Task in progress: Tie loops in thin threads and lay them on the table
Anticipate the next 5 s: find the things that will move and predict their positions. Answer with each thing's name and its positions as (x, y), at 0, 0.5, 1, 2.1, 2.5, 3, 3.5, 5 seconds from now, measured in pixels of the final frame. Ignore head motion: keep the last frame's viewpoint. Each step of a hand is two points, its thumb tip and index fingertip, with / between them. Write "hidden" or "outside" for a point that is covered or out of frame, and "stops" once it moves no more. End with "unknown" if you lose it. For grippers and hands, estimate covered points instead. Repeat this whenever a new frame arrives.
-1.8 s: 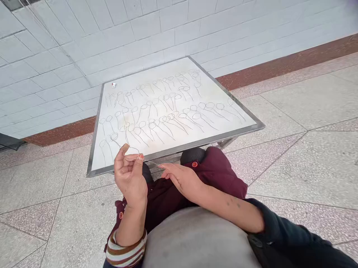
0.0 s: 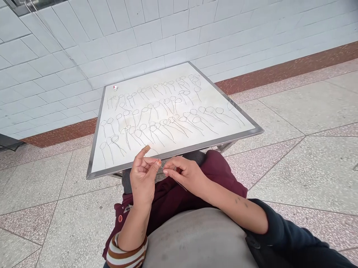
thin pale thread: (162, 167) (170, 166) (169, 168) (146, 169) (153, 171) (161, 168) (161, 171) (174, 178)
left hand: (161, 161)/(149, 147) (162, 162)/(162, 153) (168, 165)/(167, 162) (142, 162)/(132, 153) (148, 164)/(141, 153) (159, 166)/(152, 154) (160, 165)/(151, 152) (178, 175)/(167, 155)
right hand: (165, 171)/(166, 173) (170, 167)/(170, 170) (168, 171)/(168, 172) (167, 184)/(169, 189) (173, 174)/(172, 180) (170, 182)/(171, 186) (169, 180)/(170, 186) (172, 160)/(170, 159)

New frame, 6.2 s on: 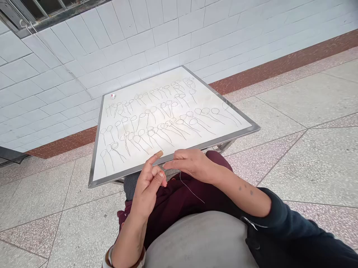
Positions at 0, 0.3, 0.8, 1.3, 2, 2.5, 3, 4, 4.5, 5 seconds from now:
thin pale thread: (180, 176) (184, 174) (187, 175) (187, 180) (183, 175) (180, 177) (181, 177) (173, 172) (175, 179) (174, 183)
left hand: (162, 170)/(161, 153) (166, 173)/(167, 155) (166, 174)/(166, 155) (165, 184)/(166, 162) (163, 173)/(158, 149) (167, 169)/(161, 149) (169, 167)/(167, 148) (165, 165)/(162, 146) (165, 165)/(163, 147) (164, 166)/(160, 146)
right hand: (176, 163)/(165, 168) (179, 165)/(169, 171) (182, 164)/(173, 169) (178, 170)/(172, 177) (178, 163)/(169, 165) (174, 166)/(171, 167) (175, 164)/(172, 164) (174, 166)/(169, 166) (173, 168)/(168, 168) (174, 165)/(170, 175)

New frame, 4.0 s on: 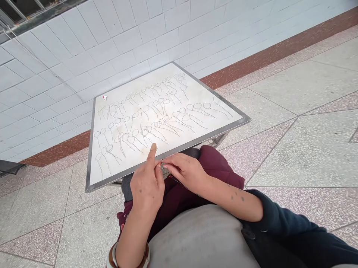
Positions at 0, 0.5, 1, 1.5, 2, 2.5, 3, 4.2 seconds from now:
thin pale thread: (167, 171) (168, 178) (167, 181) (162, 171) (161, 171) (161, 172) (162, 170) (157, 173)
left hand: (158, 165)/(154, 146) (158, 164)/(154, 147) (157, 166)/(151, 146) (157, 167)/(151, 146) (156, 167)/(149, 147) (157, 168)/(151, 146) (159, 166)/(154, 145) (155, 166)/(144, 153)
right hand: (166, 165)/(163, 165) (166, 167)/(161, 168) (166, 164)/(163, 174) (165, 167)/(161, 174) (165, 171)/(162, 171) (164, 168)/(163, 175) (164, 167)/(163, 174) (159, 178)/(159, 183)

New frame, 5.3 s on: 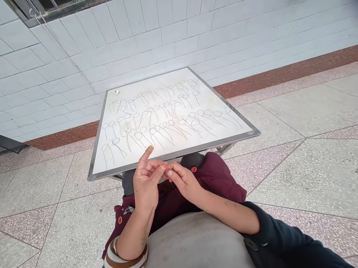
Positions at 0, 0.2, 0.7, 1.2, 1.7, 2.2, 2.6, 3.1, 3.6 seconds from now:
thin pale thread: (166, 168) (169, 171) (173, 172) (184, 160) (199, 146) (182, 160) (181, 165) (209, 144) (226, 110)
left hand: (165, 165)/(152, 148) (170, 167)/(155, 149) (175, 166)/(168, 152) (182, 174)/(177, 157) (178, 185)/(175, 174) (184, 175)/(190, 176) (182, 175)/(189, 176) (187, 184)/(193, 187) (149, 178)/(149, 174)
right hand: (168, 171)/(166, 175) (171, 163)/(169, 162) (175, 158)/(167, 157) (187, 149)/(178, 147) (204, 133)/(197, 131) (182, 150)/(175, 148) (180, 152)/(175, 150) (207, 125)/(205, 129) (229, 109)/(228, 112)

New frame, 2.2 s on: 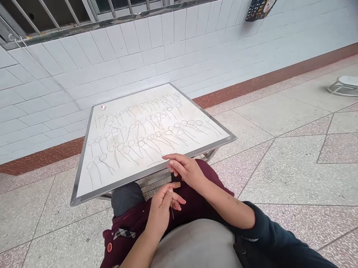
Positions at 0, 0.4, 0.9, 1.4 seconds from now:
thin pale thread: (170, 171) (170, 177) (194, 153) (207, 121)
left hand: (173, 187)/(180, 186) (172, 187)/(179, 187) (178, 196)/(184, 198) (140, 193)/(140, 190)
right hand: (169, 162)/(162, 160) (167, 164)/(162, 163) (190, 136)/(189, 139) (209, 119)/(208, 122)

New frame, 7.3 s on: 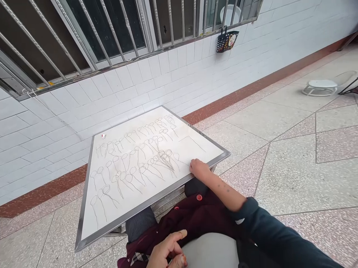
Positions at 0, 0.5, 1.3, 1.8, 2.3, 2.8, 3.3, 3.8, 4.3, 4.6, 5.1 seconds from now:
thin pale thread: (190, 165) (191, 165) (177, 177) (163, 203) (176, 214) (175, 214) (173, 216) (166, 221) (169, 221) (163, 222) (161, 225)
left hand: (185, 258)/(187, 235) (183, 260)/(184, 237) (148, 187)/(143, 177) (153, 194)/(148, 186) (169, 204)/(164, 191) (167, 204)/(164, 192) (160, 203)/(158, 189) (159, 203)/(152, 184) (159, 204)/(156, 184) (162, 206)/(156, 185) (155, 204)/(148, 186)
right hand: (193, 166)/(193, 166) (193, 166)/(193, 166) (183, 179)/(179, 177) (172, 211)/(169, 208) (170, 193)/(170, 190) (174, 193)/(167, 190) (174, 193)/(165, 194) (174, 189)/(166, 192) (177, 184)/(167, 194) (173, 185)/(167, 194) (165, 201)/(158, 207)

